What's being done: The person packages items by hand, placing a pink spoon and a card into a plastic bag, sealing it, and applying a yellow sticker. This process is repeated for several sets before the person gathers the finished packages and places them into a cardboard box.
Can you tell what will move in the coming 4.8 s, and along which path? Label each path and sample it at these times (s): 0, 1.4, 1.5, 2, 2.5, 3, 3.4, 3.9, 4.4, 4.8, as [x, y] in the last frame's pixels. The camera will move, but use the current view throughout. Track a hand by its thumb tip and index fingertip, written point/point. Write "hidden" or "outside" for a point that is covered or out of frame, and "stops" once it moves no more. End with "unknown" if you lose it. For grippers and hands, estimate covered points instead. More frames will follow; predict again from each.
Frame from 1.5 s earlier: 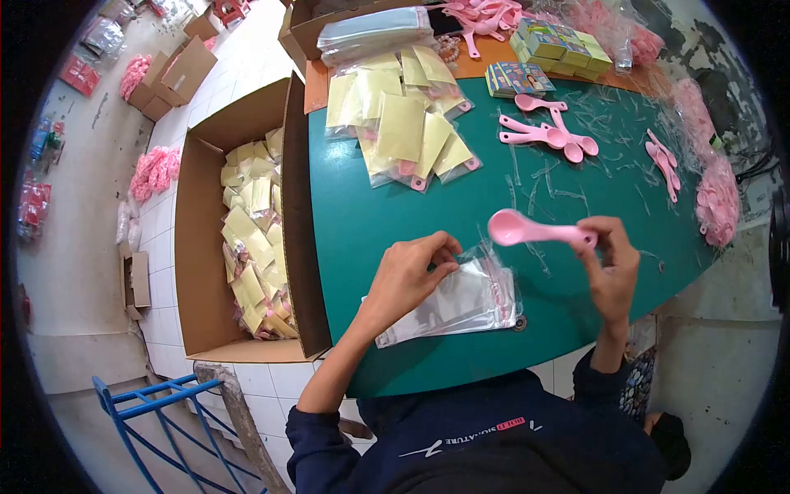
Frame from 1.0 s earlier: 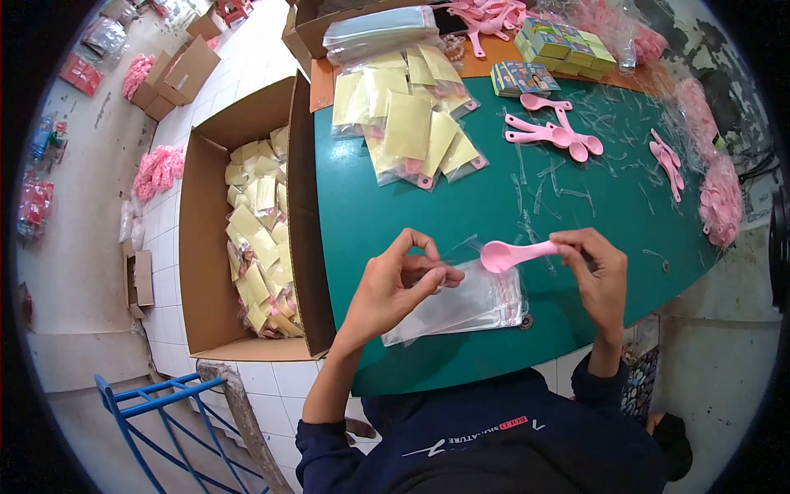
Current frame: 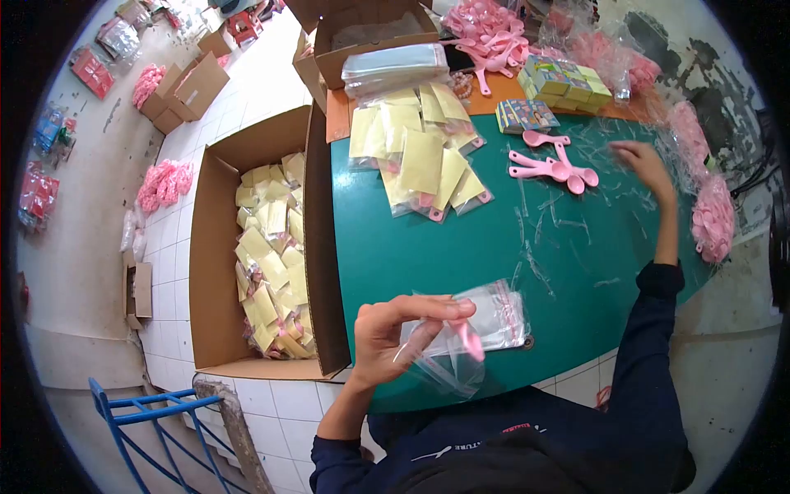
pink plastic spoon: [467, 336] [422, 312] [431, 314] [441, 323] [457, 337] [473, 361] [481, 370] [461, 339] stops
clear plastic bag: [447, 356] [430, 303] [438, 308] [451, 316] [466, 326] [485, 348] [486, 357] [448, 320] stops
picture card with yellow back: hidden [511, 156] [508, 232] [513, 254] [487, 314] [485, 338] [479, 351] [445, 303] stops
left hand: [448, 322]/[460, 307] [408, 290]/[413, 264] [420, 291]/[425, 265] [438, 299]/[446, 278] [462, 317]/[469, 274] [446, 363]/[436, 293] [436, 372]/[421, 320] [436, 362]/[421, 322] [430, 376]/[419, 337] [438, 362]/[436, 333]
right hand: [637, 168]/[631, 178] [538, 137]/[536, 122] [536, 201]/[537, 179] [550, 241]/[555, 231] [510, 307]/[509, 296] [504, 335]/[509, 320] [505, 348]/[511, 342] [477, 377]/[473, 353] [448, 392]/[450, 380] [527, 365]/[526, 351]

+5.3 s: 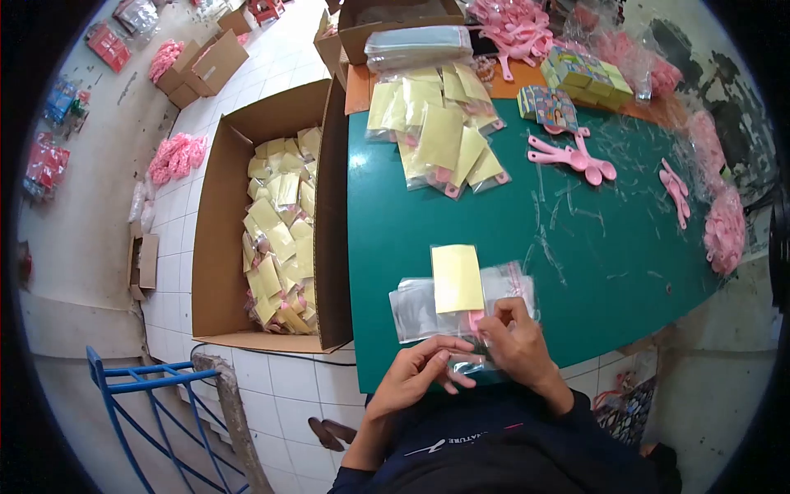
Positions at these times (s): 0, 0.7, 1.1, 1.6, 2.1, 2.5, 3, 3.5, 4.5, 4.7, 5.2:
pink plastic spoon: [475, 317] [473, 333] [473, 333] [468, 337] [446, 202] [455, 210] stops
clear plastic bag: [459, 293] [450, 303] [452, 302] [447, 305] [435, 165] [460, 178] stops
picture card with yellow back: [457, 278] [450, 296] [451, 295] [447, 298] [436, 157] [463, 172] stops
pink plastic spoon: [559, 158] [559, 158] [559, 158] [559, 158] [559, 158] [561, 168] [544, 261] [540, 260] [445, 256] [465, 267] [451, 294]
clear plastic bag: hidden hidden hidden hidden [470, 301] [487, 299] [485, 296] [472, 310] [459, 246] [476, 249] [458, 286]
picture card with yellow back: hidden hidden hidden hidden hidden hidden hidden [555, 108] [555, 108] [551, 109] [531, 221]
left hand: [443, 353]/[461, 341] [442, 352]/[439, 348] [442, 344]/[432, 342] [439, 344]/[433, 323] [418, 226]/[417, 197] [484, 287]/[485, 266] [480, 286]/[472, 279] [476, 286]/[469, 262] [424, 217]/[458, 225] [450, 219]/[478, 229] [454, 242]/[480, 251]
right hand: [482, 341]/[484, 321] [480, 337]/[484, 333] [480, 328]/[490, 326] [478, 332]/[478, 305] [549, 200]/[541, 186] [558, 165]/[562, 155] [564, 247]/[561, 235] [564, 249]/[589, 228] [570, 109]/[581, 113] [564, 116]/[578, 112] [563, 228]/[552, 212]

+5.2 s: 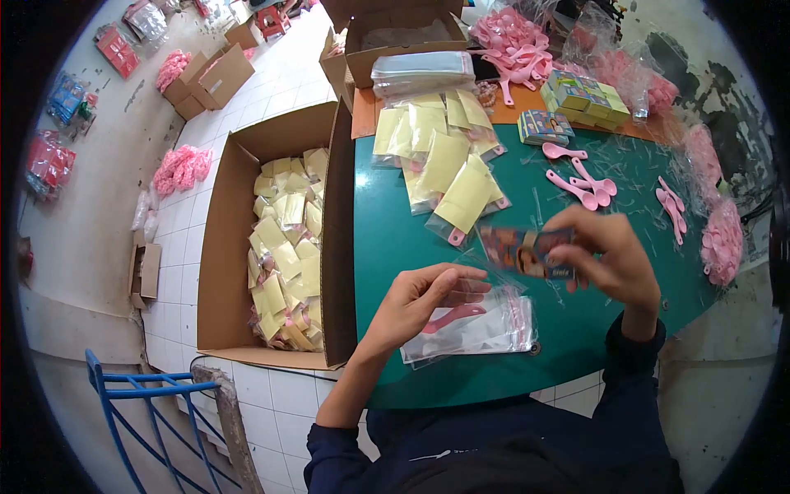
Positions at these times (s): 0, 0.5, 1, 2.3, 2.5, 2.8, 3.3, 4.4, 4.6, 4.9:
pink plastic spoon: [453, 316] [457, 336] [460, 341] [467, 362] [487, 365] [504, 349] [502, 340] [483, 322] stops
clear plastic bag: [459, 309] [467, 323] [471, 334] [484, 356] [495, 355] [487, 330] [470, 328] [465, 305] stops
picture card with yellow back: [526, 252] [533, 284] [533, 306] [487, 351] [490, 348] [473, 315] [460, 311] [463, 290] stops
left hand: [456, 268]/[481, 276] [464, 287]/[486, 297] [470, 298]/[485, 305] [443, 367]/[442, 298] [446, 373]/[437, 302] [442, 348]/[418, 305] [436, 326]/[412, 288] [455, 358]/[425, 315] [458, 356]/[431, 314] [452, 356]/[454, 336]
right hand: [557, 255]/[547, 240] [559, 273]/[545, 249] [559, 287]/[546, 270] [507, 355]/[516, 347] [506, 352]/[519, 346] [498, 354]/[495, 321] [498, 356]/[482, 317] [470, 376]/[468, 365] [484, 388]/[483, 379] [598, 233]/[593, 226]

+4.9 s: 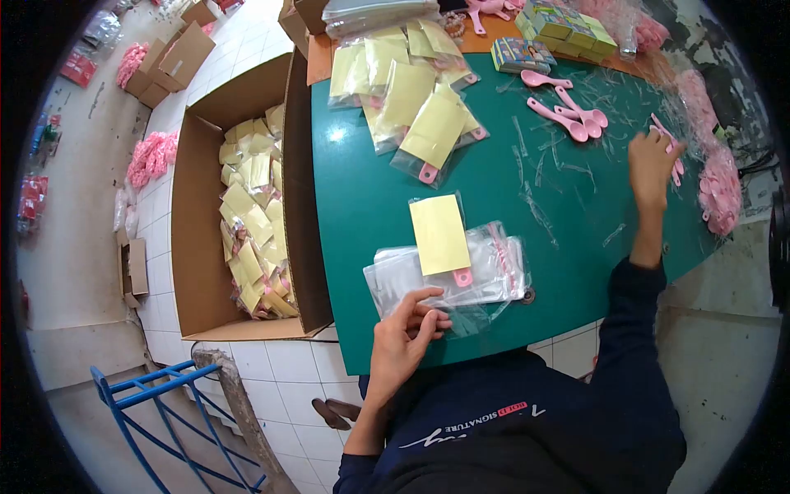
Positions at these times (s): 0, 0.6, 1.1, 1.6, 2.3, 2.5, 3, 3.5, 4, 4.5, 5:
pink plastic spoon: [463, 275] [464, 277] [462, 277] [459, 294] [464, 322] [468, 323] [470, 323] [471, 324] [404, 165] stops
clear plastic bag: [444, 252] [444, 254] [444, 254] [443, 267] [444, 284] [445, 286] [447, 285] [448, 285] [382, 142] stops
picture card with yellow back: [439, 233] [439, 236] [440, 237] [439, 250] [442, 275] [445, 278] [446, 278] [447, 278] [379, 135] stops
pink plastic spoon: [559, 120] [559, 120] [559, 120] [559, 120] [559, 120] [559, 120] [559, 120] [559, 120] [550, 112] [553, 126] [571, 136]
left hand: [435, 311]/[434, 287] [440, 315]/[439, 293] [441, 317]/[439, 294] [435, 326]/[438, 306] [438, 338]/[435, 328] [445, 340]/[440, 331] [442, 330]/[436, 324] [441, 329]/[428, 291] [423, 246]/[417, 208] [462, 253]/[464, 230] [460, 255]/[454, 245]
right hand: [592, 164]/[586, 156] [541, 309]/[528, 303] [496, 250]/[483, 239] [507, 301]/[496, 271] [480, 332]/[483, 322] [480, 320]/[484, 312] [478, 305]/[488, 297] [475, 308]/[475, 278] [555, 117]/[554, 108] [555, 118]/[558, 108] [585, 97]/[581, 90]

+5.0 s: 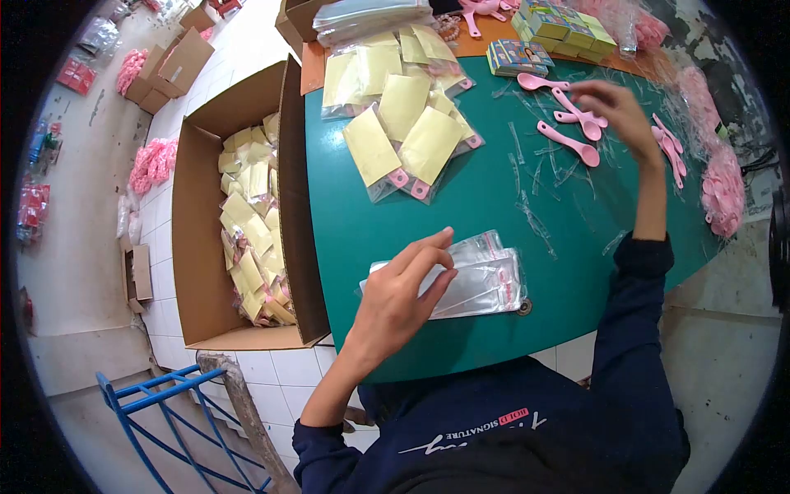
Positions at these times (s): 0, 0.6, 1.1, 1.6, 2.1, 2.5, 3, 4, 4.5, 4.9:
pink plastic spoon: [569, 142] [559, 128] [518, 242] [648, 185] [522, 279] [521, 270] [528, 254] [483, 265] [439, 266] [411, 293]
clear plastic bag: [454, 266] [453, 286] [481, 321] [467, 314] [460, 311] [459, 296] [462, 284] [457, 277] [427, 258] [385, 297]
picture card with yellow back: hidden hidden hidden hidden hidden hidden hidden hidden [515, 9] [524, 50]
left hand: [451, 272]/[445, 262] [427, 295]/[426, 262] [464, 324]/[467, 297] [453, 306]/[450, 290] [449, 308]/[444, 276] [450, 297]/[447, 263] [455, 284]/[454, 251] [447, 268]/[446, 229] [395, 232]/[433, 238] [343, 265]/[408, 250]
right hand: [583, 101]/[579, 93] [557, 124]/[559, 114] [502, 266]/[492, 259] [650, 129]/[640, 123] [549, 255]/[541, 235] [543, 255]/[545, 233] [552, 237]/[555, 214] [497, 245]/[498, 206] [491, 209]/[453, 169] [539, 52]/[554, 53]

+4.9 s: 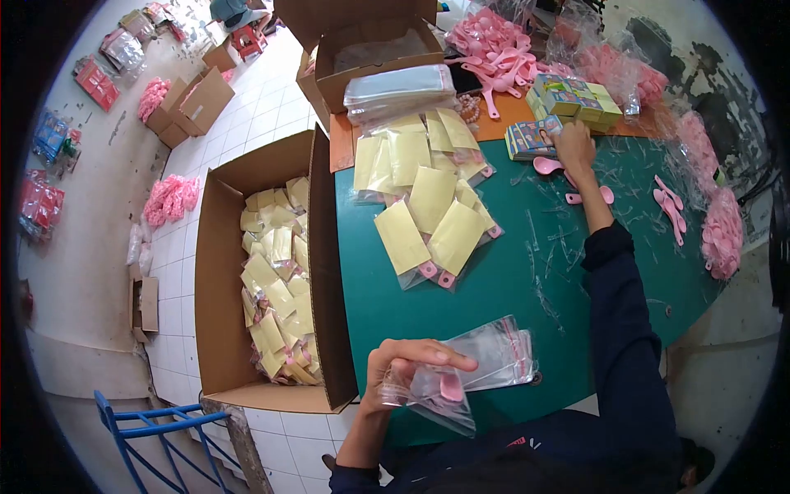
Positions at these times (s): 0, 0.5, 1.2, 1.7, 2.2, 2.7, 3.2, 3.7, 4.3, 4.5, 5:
pink plastic spoon: [451, 384] [449, 383] [458, 394] [453, 394] [476, 402] [478, 402] [484, 404] [475, 390] [473, 385] [473, 383] [472, 378]
clear plastic bag: [434, 393] [449, 371] [464, 386] [460, 387] [484, 391] [483, 392] [486, 392] [485, 380] [459, 354] stops
picture card with yellow back: [539, 133] [541, 139] [511, 381] [498, 405] [492, 413] [472, 405] [465, 407] [464, 393] [455, 354] [447, 359] [444, 365]
left hand: [398, 366]/[449, 352] [425, 351]/[457, 345] [449, 360]/[471, 357] [451, 358]/[468, 352] [483, 379]/[486, 337] [453, 401]/[429, 353] [449, 407]/[429, 358] [435, 385]/[405, 346] [453, 414]/[431, 372] [444, 416]/[430, 378] [438, 412]/[429, 375]
right hand: [552, 132]/[566, 132] [563, 132]/[567, 125] [557, 320]/[556, 310] [542, 342]/[545, 332] [505, 381]/[502, 368] [499, 391]/[513, 382] [514, 393]/[512, 376] [521, 389]/[513, 371] [474, 385]/[470, 365] [468, 397]/[464, 385] [461, 428]/[458, 419]

